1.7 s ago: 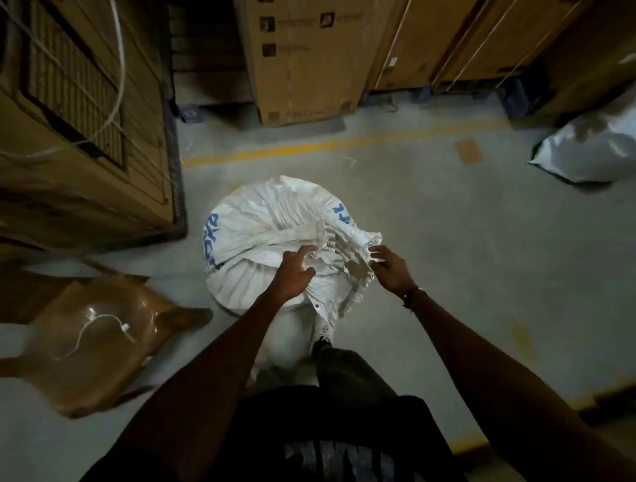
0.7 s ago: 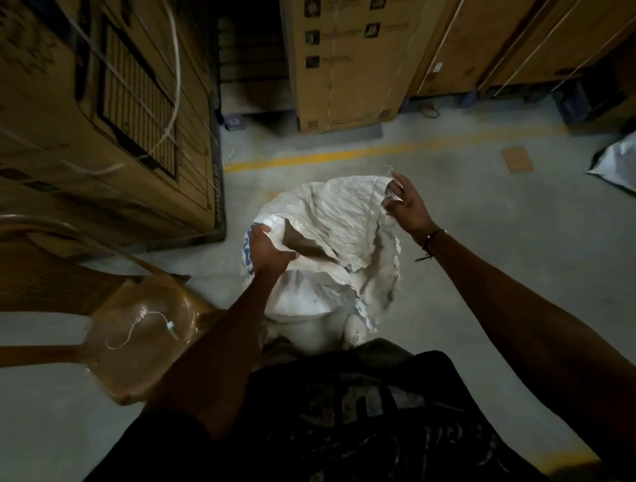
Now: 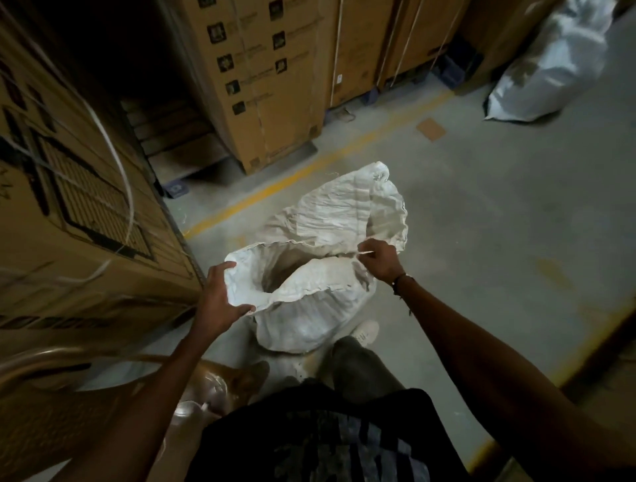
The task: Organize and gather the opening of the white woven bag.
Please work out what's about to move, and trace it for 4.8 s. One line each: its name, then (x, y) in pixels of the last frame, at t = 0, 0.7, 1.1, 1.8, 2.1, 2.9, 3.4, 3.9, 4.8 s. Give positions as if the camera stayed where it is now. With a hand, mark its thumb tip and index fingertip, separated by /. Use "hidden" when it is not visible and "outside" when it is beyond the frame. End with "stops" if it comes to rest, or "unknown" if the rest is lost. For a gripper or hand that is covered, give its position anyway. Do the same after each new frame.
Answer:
white woven bag with blue print: (318, 268) (310, 272) (310, 271) (303, 274) (306, 271) (308, 262) (306, 258) (292, 259) (293, 256)
left hand: (254, 312)/(234, 270) (256, 285)/(235, 264) (238, 272)/(233, 263) (247, 267)/(239, 259) (258, 264)/(246, 254) (254, 268)/(231, 242) (261, 254)/(243, 251) (256, 228)/(246, 221) (279, 227)/(256, 213)
right hand: (362, 259)/(361, 253) (312, 249)/(303, 244) (318, 246)/(313, 244) (254, 239)/(248, 241) (283, 233)/(271, 223) (351, 233)/(347, 237) (324, 208)/(316, 208) (283, 257)/(299, 213) (285, 219)/(280, 204)

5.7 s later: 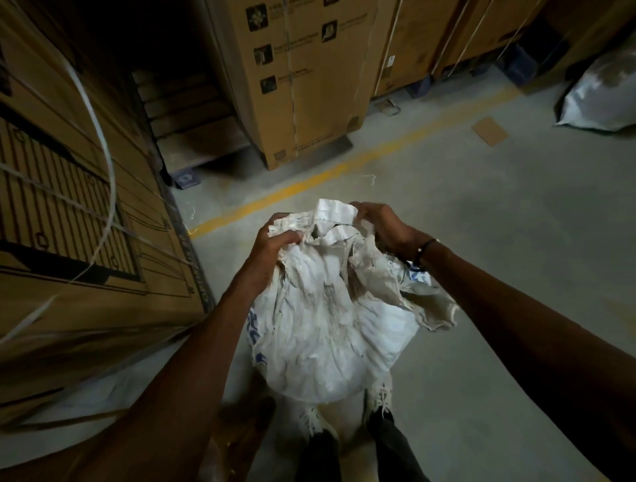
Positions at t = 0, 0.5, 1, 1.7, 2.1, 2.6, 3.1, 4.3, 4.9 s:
white woven bag with blue print: (333, 303) (341, 302) (360, 300) (349, 302) (344, 310) (340, 310) (337, 304) (333, 310) (337, 303)
left hand: (304, 237)/(300, 226) (340, 244)/(317, 213) (344, 231)/(318, 217) (334, 234)/(316, 229) (336, 245)/(320, 225) (337, 239)/(314, 228) (327, 224)/(302, 221) (338, 266)/(311, 253) (316, 286)/(318, 271)
right hand: (350, 217)/(352, 227) (310, 187)/(305, 232) (375, 180)/(360, 212) (354, 211)/(357, 200) (343, 190)/(319, 217) (338, 188)/(326, 202) (284, 298)/(331, 231) (318, 252)/(327, 231) (306, 273)/(321, 260)

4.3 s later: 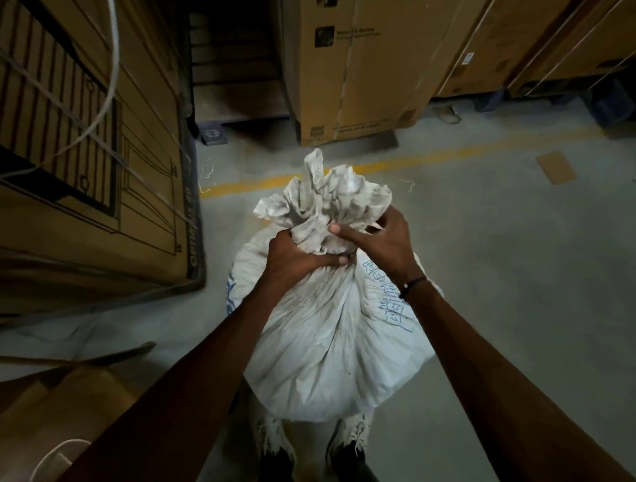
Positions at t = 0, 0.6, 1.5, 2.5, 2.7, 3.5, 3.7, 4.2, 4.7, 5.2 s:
white woven bag with blue print: (328, 313) (336, 307) (332, 310) (329, 319) (332, 322) (323, 308) (323, 303) (334, 311) (338, 315) (326, 354)
left hand: (350, 259)/(321, 235) (315, 278)/(322, 261) (343, 278)/(318, 269) (333, 304)/(316, 261) (338, 294)/(323, 257) (315, 263)/(314, 265) (309, 270)/(312, 272) (350, 299)/(321, 251) (345, 289)/(317, 258) (307, 317)/(302, 305)
right hand: (328, 232)/(348, 210) (308, 258)/(330, 249) (328, 303)/(349, 259) (318, 294)/(319, 273) (307, 297)/(314, 268) (300, 290)/(307, 259) (303, 280)/(308, 260) (321, 290)/(320, 287) (335, 324)/(340, 305) (319, 330)/(322, 323)

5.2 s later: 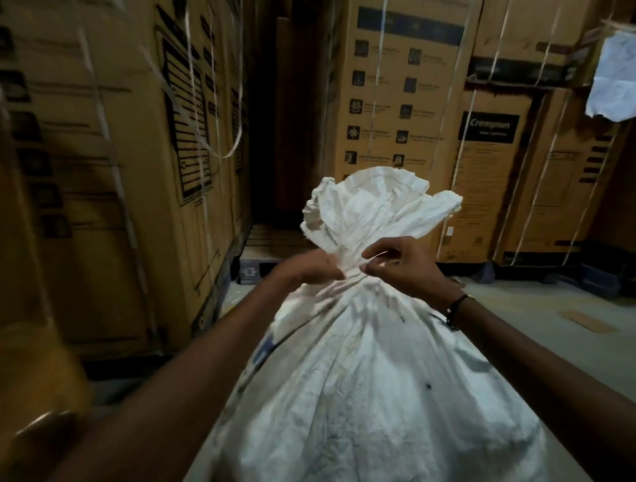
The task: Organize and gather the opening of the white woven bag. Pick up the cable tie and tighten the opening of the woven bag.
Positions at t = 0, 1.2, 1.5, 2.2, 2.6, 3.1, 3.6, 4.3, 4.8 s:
white woven bag with blue print: (373, 343) (314, 391) (314, 391) (377, 354) (363, 334) (365, 323) (363, 324) (373, 328) (367, 334)
white cable tie with tag: hidden outside (181, 281) (257, 256) (290, 267) (300, 269) (307, 264) (312, 299) (341, 287)
left hand: (345, 277)/(337, 279) outside/(14, 338) (166, 280)/(178, 283) (237, 263)/(238, 269) (277, 266)/(275, 271) (288, 269)/(286, 272) (294, 269)/(296, 273) (330, 277)/(337, 278) (334, 282)/(339, 276)
right hand: (362, 269)/(365, 261) (48, 351)/(35, 339) (249, 275)/(249, 267) (370, 247)/(386, 274) (345, 255)/(355, 254) (353, 261)/(356, 257) (354, 263)/(361, 260) (355, 266)/(360, 248) (357, 266)/(365, 249)

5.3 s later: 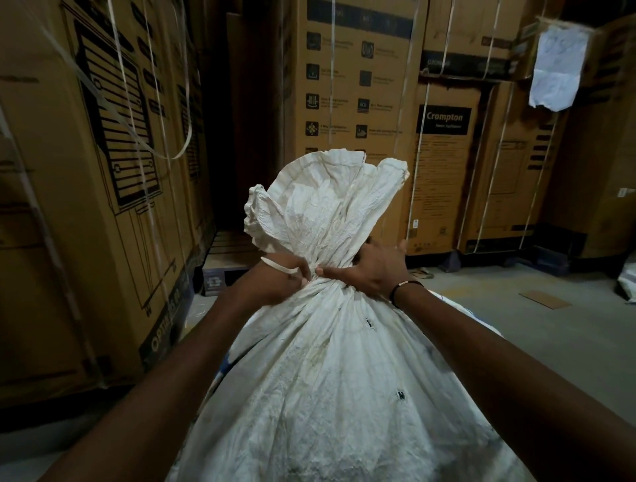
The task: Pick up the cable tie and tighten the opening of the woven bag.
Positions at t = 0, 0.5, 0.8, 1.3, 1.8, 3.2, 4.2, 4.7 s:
white woven bag with blue print: (338, 338) (345, 348) (354, 348) (358, 353) (357, 366) (360, 360) (360, 366) (355, 363)
white cable tie with tag: (293, 270) (322, 284) (356, 259) (374, 266) (370, 277) (357, 273) (324, 276) (314, 270)
left hand: (303, 278)/(307, 278) (318, 290)/(327, 290) (360, 287)/(349, 286) (350, 281)/(350, 284) (361, 283)/(354, 280) (339, 280)/(343, 268) (319, 274)/(301, 277) (319, 272)/(309, 279)
right hand: (319, 267)/(343, 256) (338, 273)/(355, 281) (361, 253)/(361, 274) (388, 258)/(373, 265) (375, 278)/(363, 278) (368, 278)/(361, 274) (356, 280)/(358, 286) (329, 273)/(325, 270)

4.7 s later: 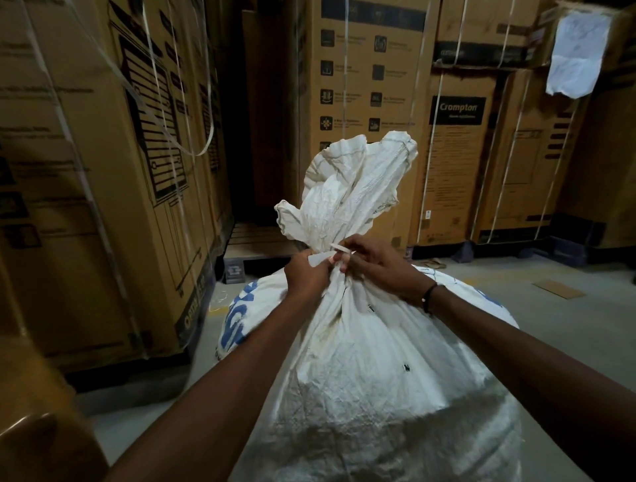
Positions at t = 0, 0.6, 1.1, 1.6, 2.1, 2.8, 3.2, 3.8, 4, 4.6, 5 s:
white woven bag with blue print: (366, 333) (369, 335) (372, 343) (373, 343) (365, 342) stops
white cable tie with tag: (330, 254) (340, 255) (344, 261) (342, 261) (342, 258) (343, 258) (338, 258) (343, 262) stops
left hand: (334, 256)/(325, 263) (341, 253)/(329, 261) (342, 257)/(328, 265) (338, 260)/(327, 265) (336, 260)/(324, 270) (334, 261)/(328, 263) (337, 267)/(330, 259) (334, 280)/(340, 272) (333, 283)/(348, 267) (346, 258)/(342, 252) (339, 259)/(336, 259)
right hand: (343, 256)/(339, 254) (351, 252)/(357, 274) (353, 252)/(356, 275) (357, 254)/(347, 267) (360, 254)/(359, 253) (358, 261)/(357, 257) (347, 264)/(339, 245) (355, 258)/(343, 255) (354, 259)/(346, 259) (352, 252)/(348, 259) (352, 246)/(344, 257)

